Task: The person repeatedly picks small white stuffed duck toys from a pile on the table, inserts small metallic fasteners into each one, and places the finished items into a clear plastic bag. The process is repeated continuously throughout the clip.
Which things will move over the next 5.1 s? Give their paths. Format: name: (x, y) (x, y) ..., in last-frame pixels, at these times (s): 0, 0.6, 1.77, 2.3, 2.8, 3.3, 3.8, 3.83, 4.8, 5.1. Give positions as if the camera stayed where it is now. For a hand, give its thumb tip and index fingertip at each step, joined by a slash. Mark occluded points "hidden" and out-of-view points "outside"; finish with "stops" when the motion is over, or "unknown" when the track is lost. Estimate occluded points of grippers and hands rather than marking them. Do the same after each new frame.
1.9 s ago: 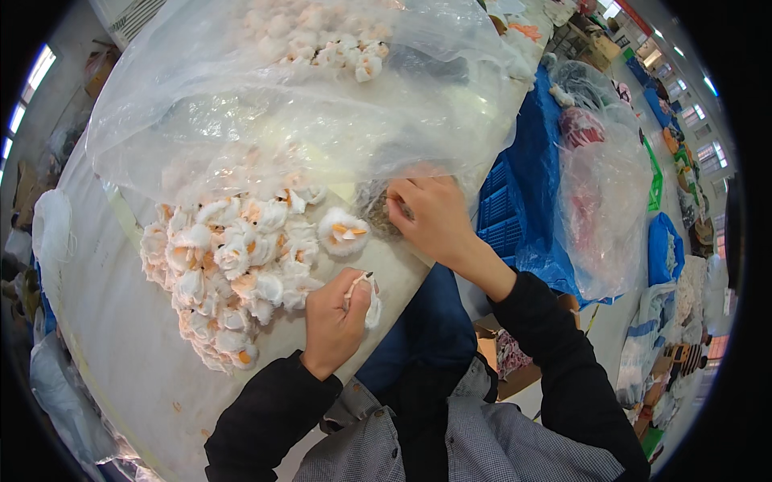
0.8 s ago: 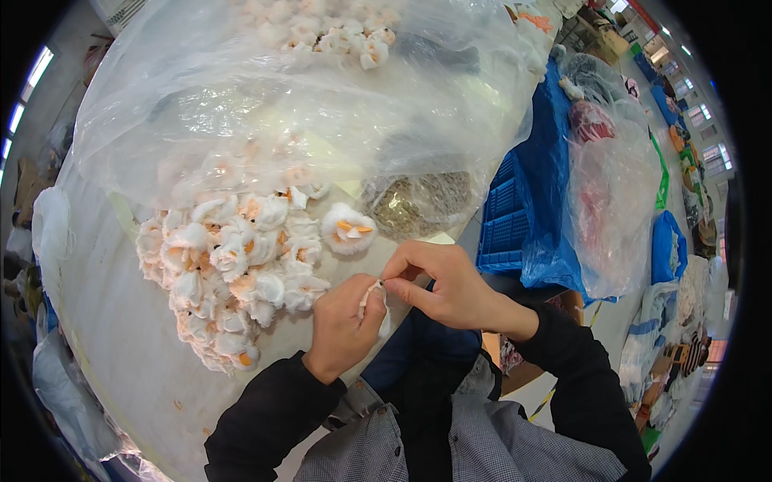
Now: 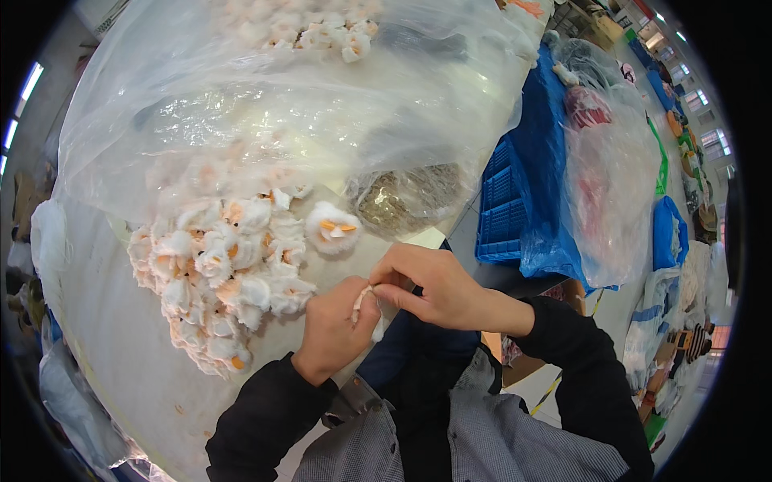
small white plush duck: (368, 310) (389, 278) (362, 279) (368, 288) (372, 304) (374, 305) (366, 296) stops
left hand: (371, 296)/(374, 290) (380, 306)/(371, 273) (364, 293)/(361, 267) (379, 300)/(380, 270) (385, 305)/(386, 289) (374, 300)/(377, 290) (365, 292)/(369, 285) stops
right hand: (382, 292)/(380, 284) (415, 270)/(420, 270) (382, 299)/(387, 292) (387, 294)/(394, 288) (389, 291)/(394, 289) (392, 281)/(397, 279) (389, 219)/(393, 213) (389, 219)/(392, 213) (385, 280)/(386, 273) (382, 285)/(381, 277)

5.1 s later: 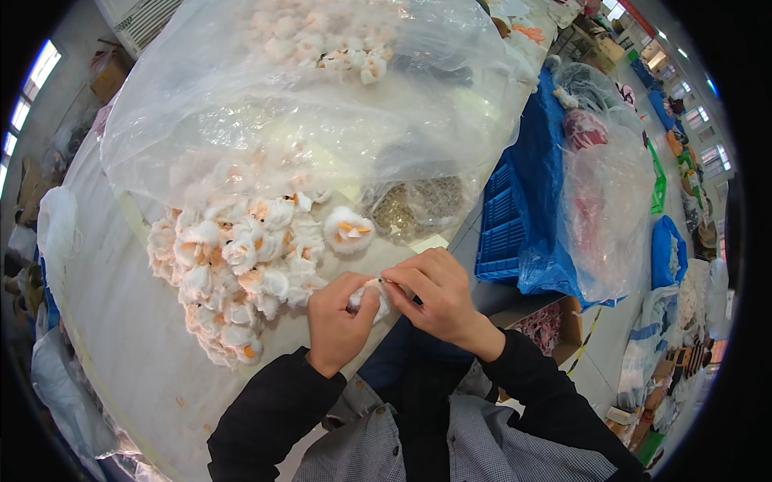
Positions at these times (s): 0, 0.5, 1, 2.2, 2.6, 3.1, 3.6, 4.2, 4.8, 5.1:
small white plush duck: (373, 299) (376, 304) (383, 310) (423, 137) (368, 85) stops
small white plush duck: (349, 230) (349, 230) (349, 230) (349, 230) (349, 230) (377, 233) (402, 266) (398, 275) (402, 278) (395, 269)
left hand: (374, 289)/(374, 283) (380, 294)/(382, 288) (386, 300)/(388, 291) (364, 283)/(351, 239) (360, 269)/(340, 215) (363, 273)/(364, 252) (387, 299)/(380, 264) (381, 289)/(375, 257) (389, 290)/(386, 260) (381, 281)/(373, 249)
right hand: (390, 285)/(390, 276) (391, 292)/(395, 287) (391, 296)/(395, 293) (494, 143)/(499, 148) (483, 186)/(476, 195) (431, 272)/(425, 271) (403, 276)/(407, 252) (410, 281)/(413, 276) (409, 280)/(411, 277) (413, 278)/(417, 269)

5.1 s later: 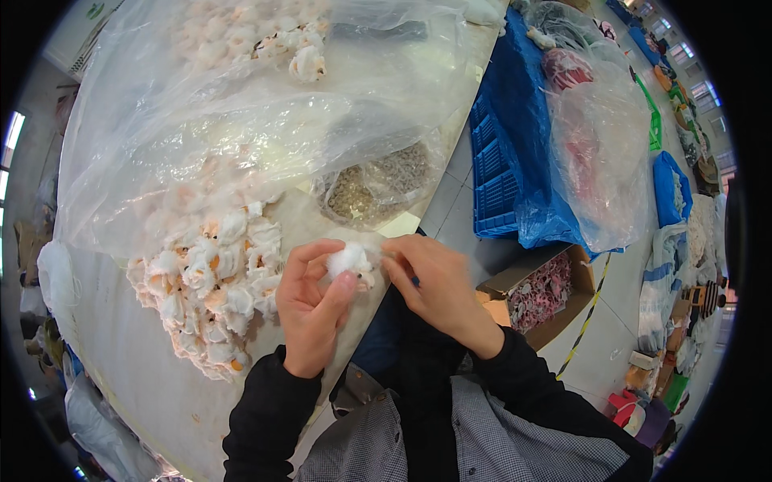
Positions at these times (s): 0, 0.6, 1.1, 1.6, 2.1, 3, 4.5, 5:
small white plush duck: (352, 265) (353, 264) (367, 299) (363, 308) (354, 290) stops
left hand: (347, 276)/(334, 242) (357, 283)/(342, 253) (377, 294)/(372, 274) (368, 296)/(362, 288) (348, 280)/(343, 276) (351, 274)/(349, 276) stops
right hand: (386, 263)/(390, 253) (375, 276)/(381, 266) (381, 287)/(381, 277) (371, 288)/(373, 282) (352, 214)/(355, 207) (361, 190)/(359, 180) (363, 260)/(348, 251) (364, 268)/(349, 257)

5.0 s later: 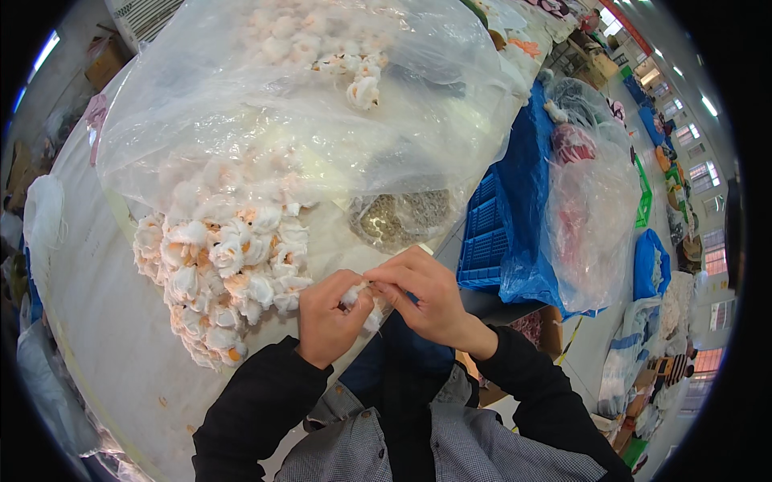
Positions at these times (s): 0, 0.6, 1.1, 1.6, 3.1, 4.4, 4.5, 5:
small white plush duck: (365, 301) (365, 303) (365, 304) (365, 306) (352, 281) (364, 307) (361, 304) (352, 290)
left hand: (366, 290)/(364, 286) (367, 292)/(363, 288) (369, 293)/(366, 286) (370, 298)/(369, 287) (346, 293)/(354, 264) (375, 300)/(376, 289) (371, 297)/(371, 287) (360, 288)/(358, 278)
right hand: (381, 284)/(371, 271) (381, 284)/(371, 270) (382, 288)/(373, 273) (382, 290)/(382, 284) (396, 335)/(404, 341) (378, 294)/(384, 295) (377, 291)/(384, 293) (387, 213)/(390, 204)

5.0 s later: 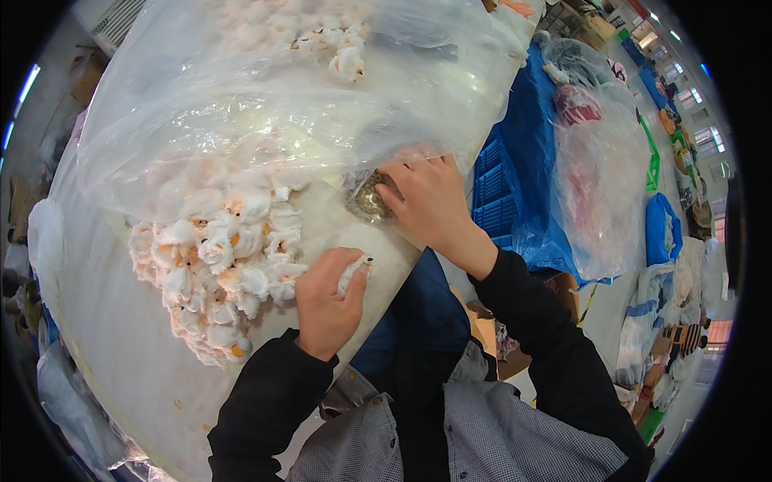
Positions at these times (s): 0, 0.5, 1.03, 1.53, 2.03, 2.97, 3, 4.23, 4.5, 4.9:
small white plush duck: (353, 274) (357, 280) (355, 278) (356, 281) (357, 282) (361, 286) (360, 285) (355, 75) stops
small white plush duck: hidden hidden hidden hidden hidden hidden hidden hidden (217, 255) (350, 289)
left hand: (362, 270)/(358, 260) (362, 272)/(361, 261) (361, 272)/(359, 260) (364, 275)/(361, 261) (365, 273)/(363, 264) (367, 279)/(365, 264) (367, 279)/(365, 265) (231, 253)/(208, 229) (233, 254)/(213, 241) (341, 295)/(341, 270)
right hand: (384, 188)/(386, 178) (380, 185)/(382, 174) (384, 180)/(385, 172) (379, 254)/(373, 251) (380, 269)/(378, 259) (378, 274)/(383, 266) (377, 274)/(383, 267) (373, 109)/(379, 100) (376, 257)/(371, 234) (374, 286)/(368, 267)

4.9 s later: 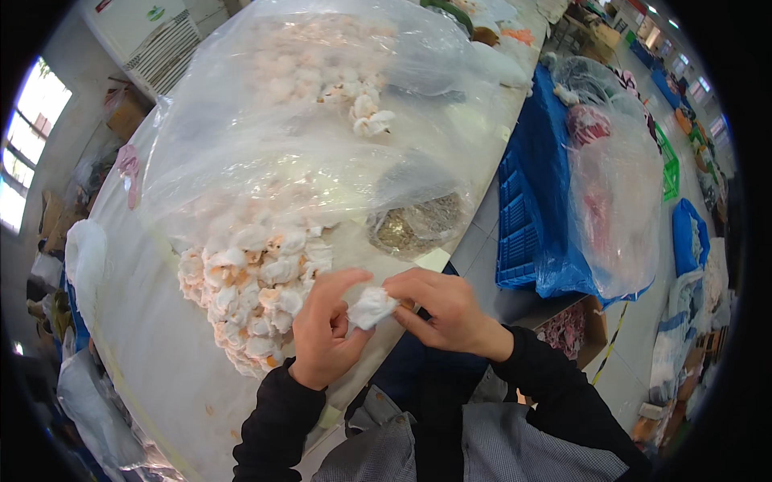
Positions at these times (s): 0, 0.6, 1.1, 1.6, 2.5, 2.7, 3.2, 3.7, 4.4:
small white plush duck: (372, 307) (409, 297) (398, 312) (402, 325) (382, 308) (380, 298) (379, 296) (375, 297) (389, 296)
left hand: (365, 313)/(364, 291) (392, 297)/(394, 282) (395, 303)/(395, 289) (399, 312)/(402, 298) (389, 300)/(388, 290) (384, 293)/(383, 285) (382, 291)/(382, 283) (379, 290)/(380, 282) (390, 297)/(394, 286)
right hand: (392, 306)/(386, 289) (414, 295)/(413, 277) (418, 299)/(411, 289) (411, 296)/(415, 301) (401, 288)/(404, 284) (394, 244)/(393, 238) (389, 234)/(387, 227) (424, 332)/(423, 331) (420, 300)/(415, 296)

